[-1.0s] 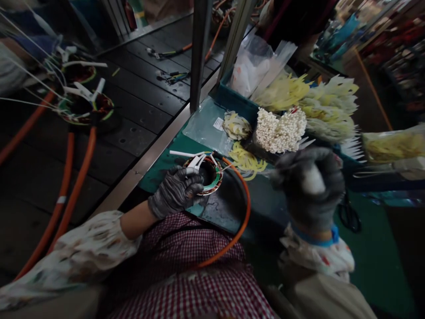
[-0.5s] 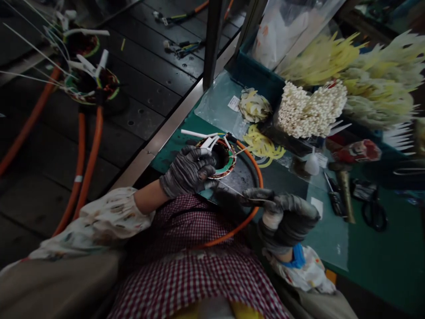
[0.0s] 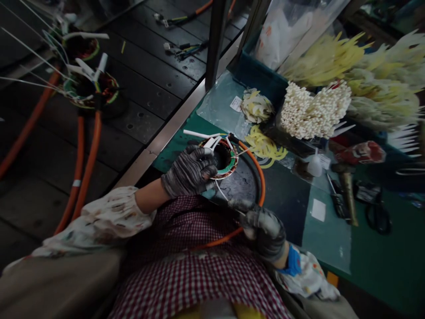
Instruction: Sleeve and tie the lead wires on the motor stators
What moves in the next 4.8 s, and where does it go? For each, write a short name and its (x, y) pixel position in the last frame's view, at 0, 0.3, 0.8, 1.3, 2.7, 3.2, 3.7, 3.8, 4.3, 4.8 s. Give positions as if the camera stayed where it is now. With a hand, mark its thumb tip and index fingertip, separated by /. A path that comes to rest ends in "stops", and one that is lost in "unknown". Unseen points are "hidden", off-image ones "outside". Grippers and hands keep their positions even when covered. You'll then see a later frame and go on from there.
motor stator with orange cable: (220, 159) (220, 158) (222, 157) (225, 157) hidden (232, 178) (227, 180) (229, 180) (244, 179) (247, 174)
small white glue bottle: (315, 165) (315, 165) (315, 165) (315, 165) hidden (235, 203) (234, 204) (238, 204) (259, 197) (272, 188)

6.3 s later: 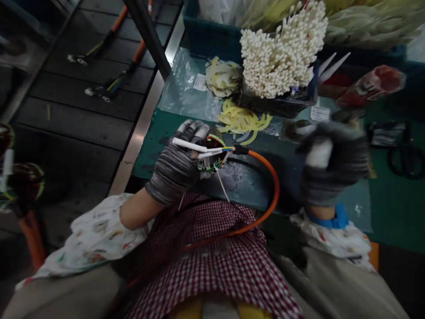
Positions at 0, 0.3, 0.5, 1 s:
left hand: (210, 162)/(211, 130) (210, 160)/(214, 133) (211, 156)/(219, 132) (215, 163)/(225, 131)

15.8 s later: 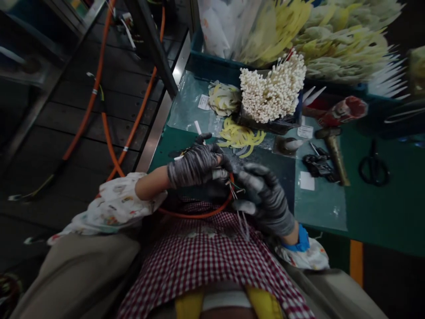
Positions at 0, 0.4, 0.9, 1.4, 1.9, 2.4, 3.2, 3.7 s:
motor stator with orange cable: (216, 171) (200, 167) (196, 166) (198, 163) (196, 164) (204, 168) (198, 167) (197, 166)
left hand: (225, 169)/(223, 170) (230, 198)/(225, 171) (164, 149)/(181, 148) (224, 143)/(223, 134) (216, 120)/(211, 123) (208, 161)/(219, 154) (211, 157)/(214, 157) (191, 162)/(183, 139)
right hand: (235, 193)/(233, 178) (227, 187)/(223, 186) (228, 162)/(215, 160) (206, 180)/(203, 174) (207, 175)/(203, 169) (224, 163)/(225, 149) (236, 154)/(226, 155) unknown

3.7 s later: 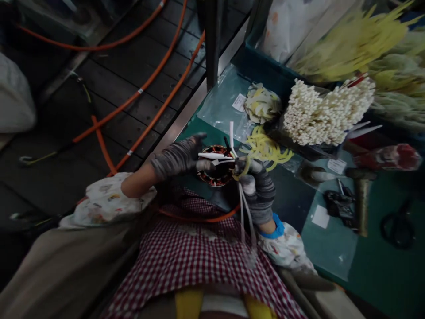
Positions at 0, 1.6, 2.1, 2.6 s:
motor stator with orange cable: (216, 166) (221, 181) (228, 182) (229, 182)
curved yellow insulation strip: hidden (222, 165) (228, 166) (231, 166)
left hand: (213, 160)/(209, 134) (213, 197)/(212, 160) (217, 202)/(216, 165) (228, 202)/(222, 162)

